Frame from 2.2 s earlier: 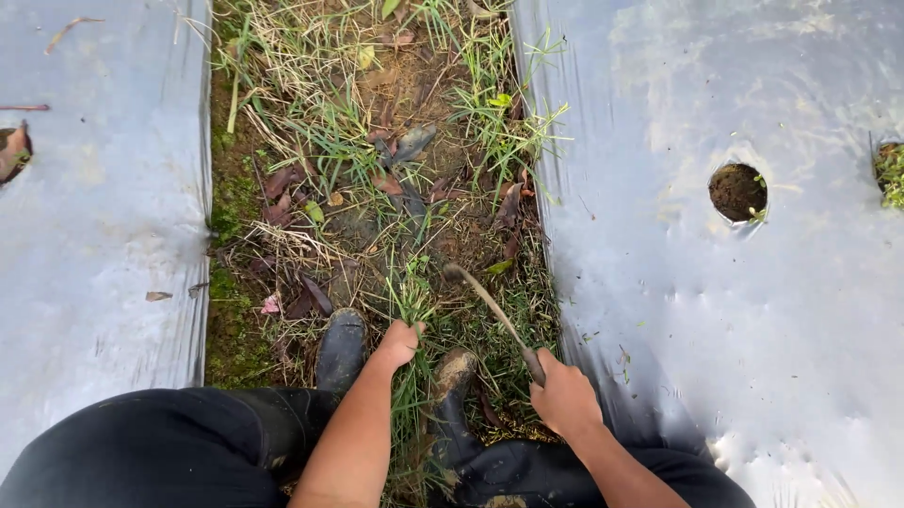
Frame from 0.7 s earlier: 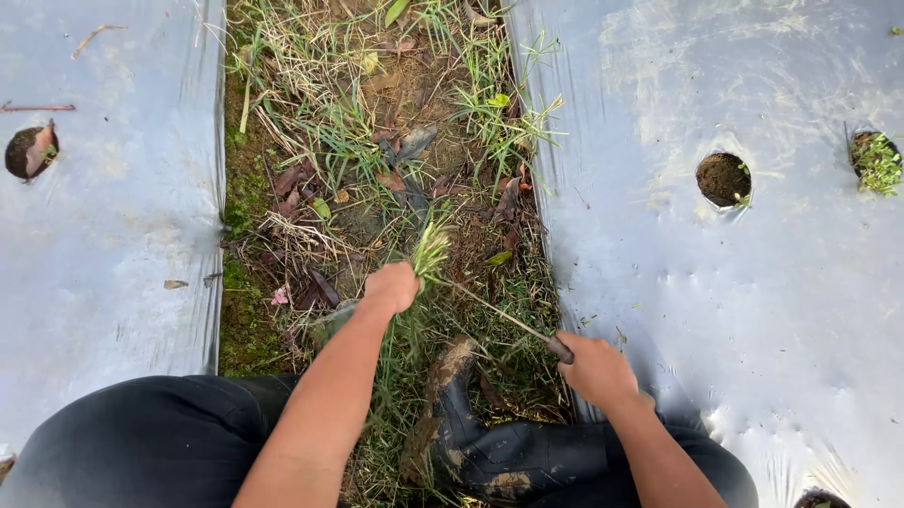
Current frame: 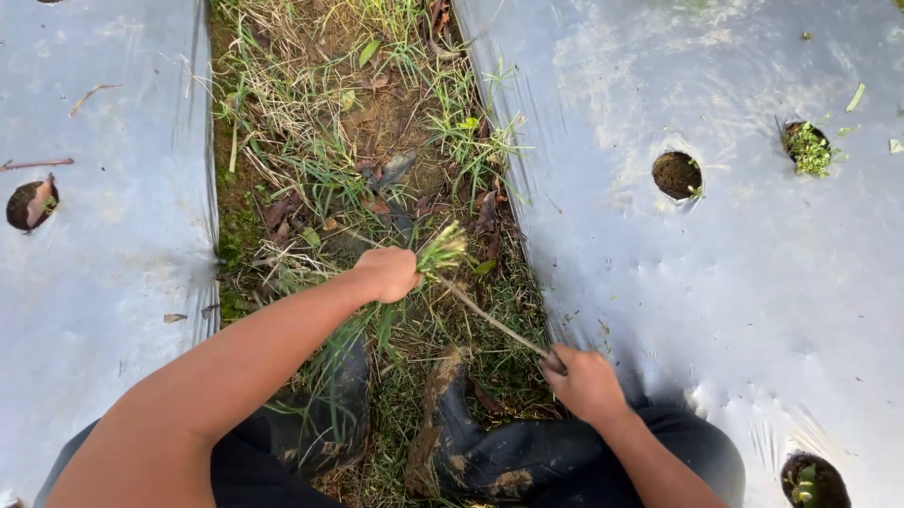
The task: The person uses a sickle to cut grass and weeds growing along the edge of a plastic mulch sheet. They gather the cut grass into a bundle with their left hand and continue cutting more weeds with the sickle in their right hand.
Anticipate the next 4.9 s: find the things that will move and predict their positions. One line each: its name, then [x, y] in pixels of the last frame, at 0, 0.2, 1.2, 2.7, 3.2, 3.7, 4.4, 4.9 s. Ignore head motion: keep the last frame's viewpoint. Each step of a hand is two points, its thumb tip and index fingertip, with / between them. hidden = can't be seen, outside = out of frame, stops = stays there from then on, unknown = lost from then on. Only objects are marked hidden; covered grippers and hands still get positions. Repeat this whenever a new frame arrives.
curved sickle with wooden handle: [520, 339] [491, 341] [503, 367] [561, 329] [499, 358] [465, 373] [477, 368] [427, 386]
bundle of cut green grass: [412, 268] [399, 269] [352, 236] [385, 266] [408, 262] [431, 247] [425, 243] [434, 235]
left hand: [420, 283]/[404, 293] [415, 270]/[399, 293] [359, 252]/[354, 232] [387, 282]/[371, 286] [425, 282]/[406, 284] [435, 256]/[445, 233] [437, 257]/[428, 252] [436, 248]/[453, 202]
right hand: [547, 366]/[562, 377] [495, 379]/[505, 392] [540, 382]/[553, 382] [572, 360]/[595, 373] [477, 380]/[488, 398] [440, 399]/[438, 408] [450, 390]/[458, 410] [414, 413]/[414, 424]

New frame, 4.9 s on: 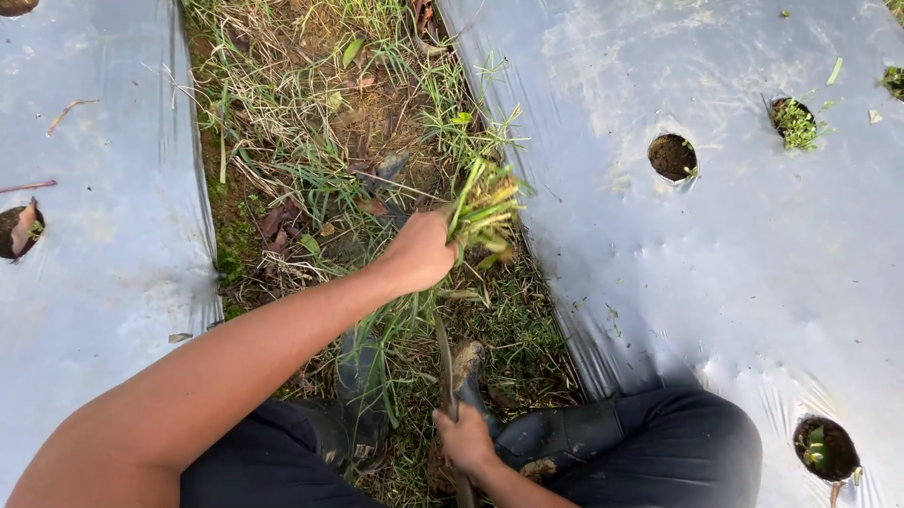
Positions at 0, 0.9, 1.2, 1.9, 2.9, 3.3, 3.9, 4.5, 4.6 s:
curved sickle with wooden handle: [448, 388] [581, 382] [722, 328] [618, 198] [544, 159] [634, 125] [525, 245] [529, 288] [528, 283]
bundle of cut green grass: [449, 237] [412, 246] [447, 260] [522, 264] [511, 208] [473, 172] [385, 198] stops
left hand: [453, 250]/[465, 202] [436, 252]/[432, 279] [488, 267]/[466, 297] [574, 277]/[549, 261] [555, 202]/[526, 236] [505, 159]/[490, 201] [410, 188]/[415, 208] [412, 172]/[411, 178] [415, 178]/[405, 193]
right hand: [438, 416]/[439, 426] [548, 412]/[560, 434] [658, 382]/[667, 415] [593, 234]/[598, 258] [543, 203]/[548, 192] [601, 183]/[608, 176] [520, 283]/[522, 272] [523, 338]/[538, 324] [524, 326]/[541, 308]

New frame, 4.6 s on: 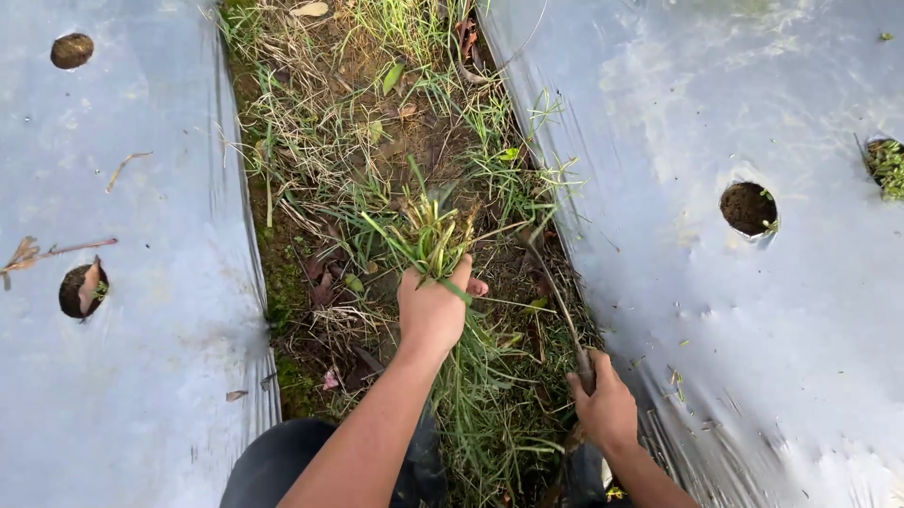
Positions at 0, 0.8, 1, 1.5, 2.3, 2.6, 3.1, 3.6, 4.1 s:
curved sickle with wooden handle: [572, 332] [575, 340] [581, 344] [584, 329] [548, 324] [540, 343] [510, 371] [554, 360] [562, 362]
left hand: [469, 257]/[456, 267] [464, 278]/[472, 312] [464, 279]/[471, 306] [473, 276]/[477, 292] [461, 273]/[459, 304] [466, 280]/[463, 308] [469, 277]/[468, 304] [472, 278]/[464, 302] [483, 272]/[474, 299]
right hand: [569, 378]/[586, 358] [576, 393]/[582, 383] [573, 399]/[584, 387] [580, 378]/[589, 370] [585, 368]/[580, 347] [588, 392]/[572, 367] [533, 429]/[531, 404] [524, 395]/[533, 401] [553, 406]/[568, 392]

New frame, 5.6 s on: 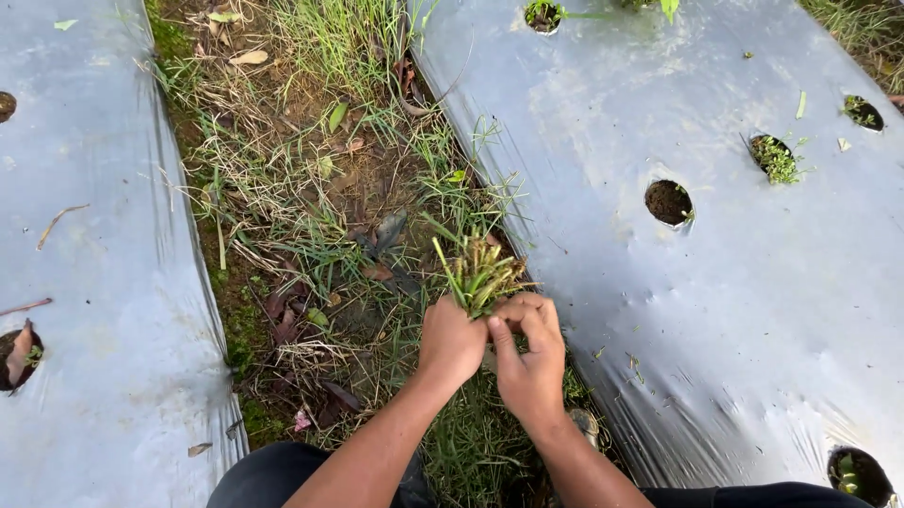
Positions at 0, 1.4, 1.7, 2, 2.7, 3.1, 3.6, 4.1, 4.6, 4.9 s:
bundle of cut green grass: [475, 299] [459, 293] [475, 292] [481, 306] [468, 316] [464, 310] [526, 306] [546, 283] [520, 260] [516, 251]
left hand: [491, 311]/[490, 329] [495, 290]/[482, 306] [510, 284]/[503, 330] [523, 298]/[522, 341] [509, 312]/[505, 312] [508, 294]/[483, 315] [560, 298]/[533, 311] [565, 284]/[540, 281] [547, 238]/[511, 257] [537, 252]/[520, 255]
right hand: [494, 320]/[495, 318] [611, 296]/[602, 301] [480, 374]/[506, 311] [470, 380]/[467, 377] [466, 392]/[458, 397] [463, 398]/[474, 393] [563, 352]/[570, 357] [597, 290]/[565, 274] [600, 293]/[564, 264] [591, 272]/[560, 227]

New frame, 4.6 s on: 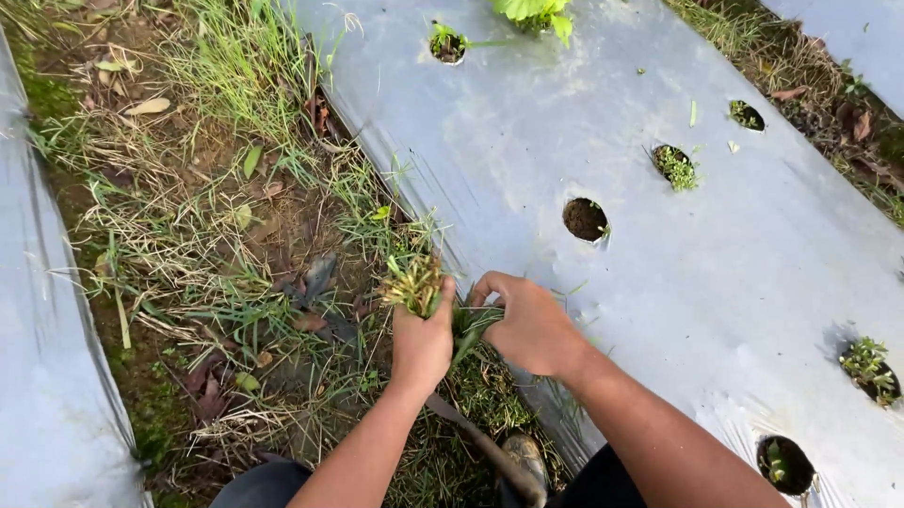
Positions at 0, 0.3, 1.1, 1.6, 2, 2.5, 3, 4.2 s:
bundle of cut green grass: [428, 308] [422, 300] [509, 317] [461, 303] [431, 294] [410, 295] [373, 292] [441, 293]
left hand: [450, 283]/[424, 302] [446, 296]/[433, 298] [564, 347]/[545, 328] [498, 315]/[464, 307] [477, 299]/[449, 288] [449, 300]/[436, 271] [423, 293]/[408, 258] [475, 303]/[466, 321]
right hand: [509, 333]/[473, 306] [492, 318]/[459, 272] [538, 313]/[537, 265] [506, 304]/[499, 300] [473, 279]/[454, 269] [447, 251]/[408, 241] [403, 262]/[396, 228] [485, 282]/[483, 284]

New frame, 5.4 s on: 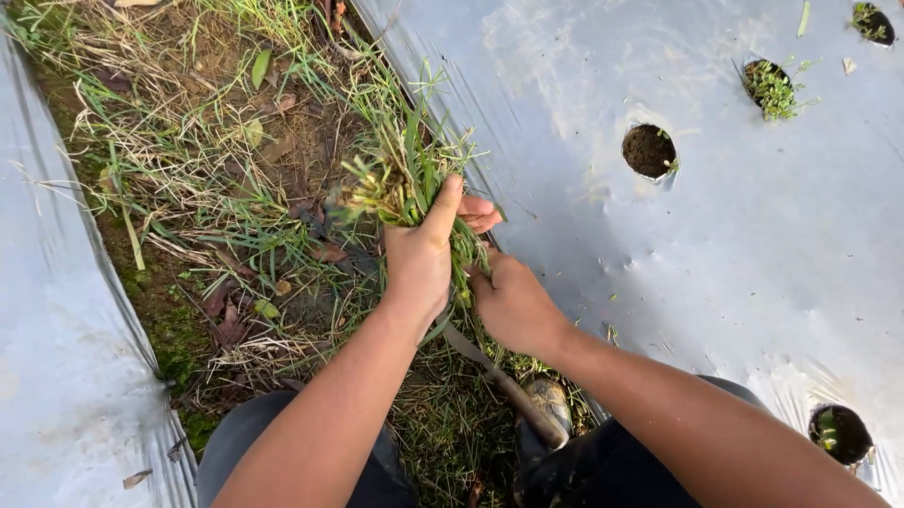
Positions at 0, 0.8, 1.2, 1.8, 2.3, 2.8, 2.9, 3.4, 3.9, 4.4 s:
curved sickle with wooden handle: [493, 368] [493, 368] [493, 368] [493, 368] [493, 355] [510, 438] [509, 440] [549, 319] [532, 349] [509, 360]
bundle of cut green grass: [418, 214] [480, 241] [424, 208] [404, 241] [394, 285] [423, 289] [424, 288] [421, 279] [423, 289] [432, 289]
left hand: [460, 179]/[480, 206] [496, 224]/[495, 252] [459, 195]/[452, 218] [434, 249]/[415, 254] [420, 288]/[393, 306] [420, 320]/[405, 306] [415, 317]/[406, 305] [435, 301]/[401, 284] [427, 312]/[401, 292] [437, 311]/[407, 288]
right hand: [468, 264]/[467, 266] [496, 329]/[483, 332] [455, 301]/[462, 313] [517, 381]/[518, 371] [510, 379]/[521, 369] [547, 455]/[565, 457] [548, 460]/[566, 462] [552, 367]/[561, 349] [526, 393]/[524, 393] [517, 404]/[522, 386]

